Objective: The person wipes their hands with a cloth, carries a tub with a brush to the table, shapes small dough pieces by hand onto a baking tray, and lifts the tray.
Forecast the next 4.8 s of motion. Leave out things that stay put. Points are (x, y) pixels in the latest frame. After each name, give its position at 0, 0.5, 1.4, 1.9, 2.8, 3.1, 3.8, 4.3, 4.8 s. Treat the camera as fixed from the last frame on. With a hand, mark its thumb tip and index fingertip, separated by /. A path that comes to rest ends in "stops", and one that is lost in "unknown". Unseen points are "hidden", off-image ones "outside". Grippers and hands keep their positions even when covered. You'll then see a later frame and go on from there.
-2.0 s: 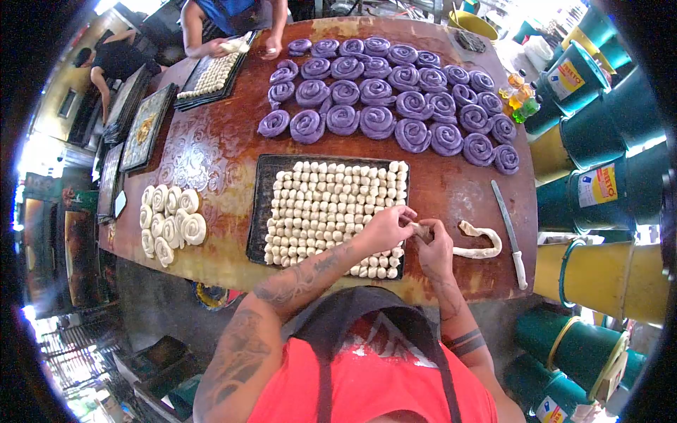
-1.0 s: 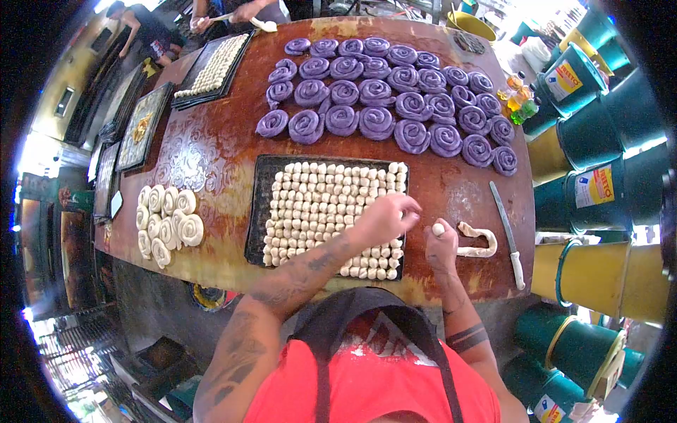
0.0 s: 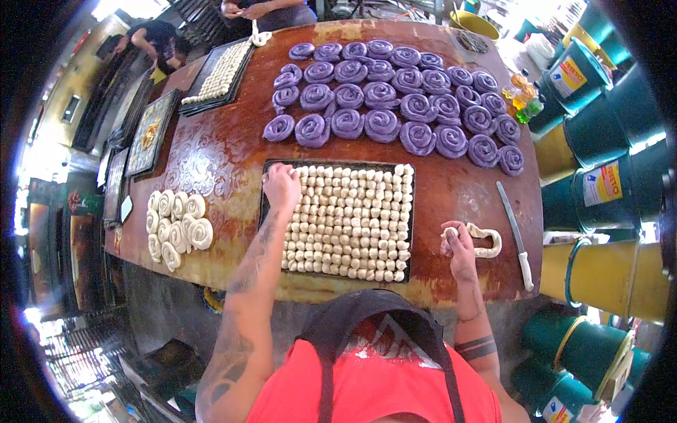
white dough rope: (493, 243) (493, 245) (493, 245) (492, 243) (488, 242) (485, 243) (483, 243) stops
left hand: (293, 174)/(287, 166) (428, 229)/(424, 223) (447, 225)/(450, 217) (420, 231)/(419, 228) (432, 231)/(431, 222) (410, 217)/(413, 216) (444, 239)/(445, 232) (383, 187)/(382, 185) (422, 204)/(422, 196)
right hand: (445, 232)/(443, 228) (428, 237)/(434, 227) (440, 230)/(444, 237) (428, 241)/(432, 236) (433, 235)/(436, 229) (426, 242)/(431, 238) (430, 234)/(434, 233) (425, 244)/(429, 236) (439, 231)/(443, 241)

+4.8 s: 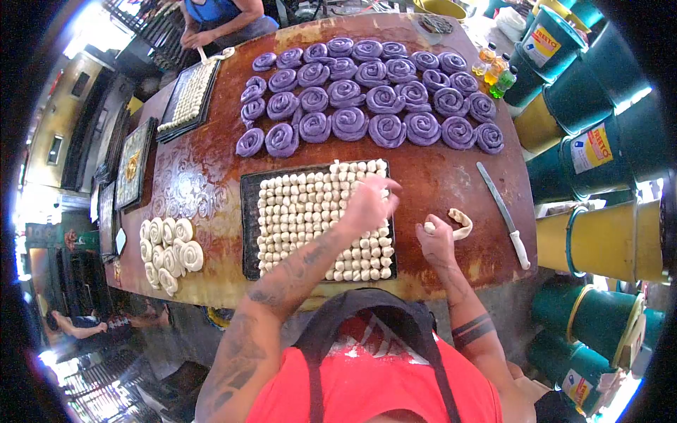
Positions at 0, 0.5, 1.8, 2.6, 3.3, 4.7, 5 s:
white dough rope: (463, 229) (458, 230) (449, 230) (444, 227) (441, 219) (429, 220) (431, 223)
left hand: (396, 198)/(395, 189) (400, 228)/(401, 221) (339, 178)/(336, 169) (409, 223)/(407, 213) (314, 173)/(307, 156) (406, 220)/(410, 211) (405, 221)/(403, 215)
right hand: (419, 222)/(426, 232) (404, 234)/(408, 225) (402, 243)/(405, 228) (408, 227)/(416, 216) (416, 221)/(424, 224) (412, 220)/(416, 222) (404, 227)/(410, 218)

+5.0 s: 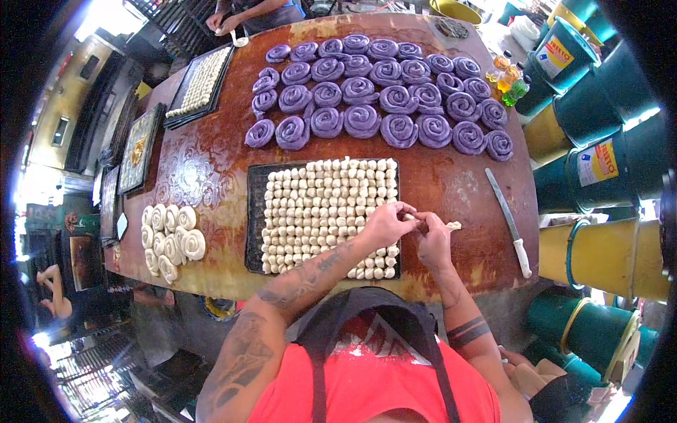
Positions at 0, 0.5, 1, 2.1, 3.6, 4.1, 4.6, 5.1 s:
white dough rope: (442, 225) (407, 240) (407, 240) hidden (417, 239) (439, 242) (424, 222) (419, 231)
left hand: (413, 222)/(411, 216) (303, 165)/(301, 163) (321, 203)/(316, 191) (318, 214)/(315, 205) (402, 228)/(398, 224) (297, 170)/(293, 158) (414, 222)/(410, 215) (307, 171)/(305, 162)
right hand: (411, 228)/(417, 219) (402, 218)/(394, 193) (241, 304)/(233, 286) (338, 230)/(344, 222) (407, 243)/(413, 236) (447, 218)/(445, 213) (412, 227)/(420, 213) (413, 236)/(416, 225)

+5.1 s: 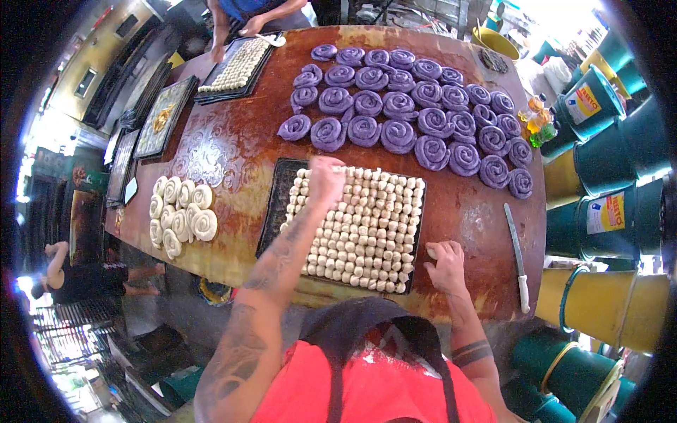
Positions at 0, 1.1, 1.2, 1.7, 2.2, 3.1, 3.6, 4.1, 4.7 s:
white dough rope: (434, 253) (431, 243) (444, 251) (453, 257) (426, 236) (461, 260) (461, 260) (461, 260) hidden
left hand: (339, 175)/(338, 165) (422, 237)/(420, 232) (385, 208)/(384, 204) (323, 169)/(314, 151) (422, 234)/(419, 227) (254, 241)/(252, 236) (262, 255)/(263, 254) (271, 275)/(274, 243) (260, 264)/(268, 230)
right hand: (430, 256)/(435, 247) (427, 242)/(431, 235) (437, 245)/(442, 236) (451, 237)/(454, 241) (419, 240)/(425, 231) (419, 261)/(424, 250) (406, 258)/(405, 255) (434, 241)/(422, 242) (422, 243)/(409, 244)

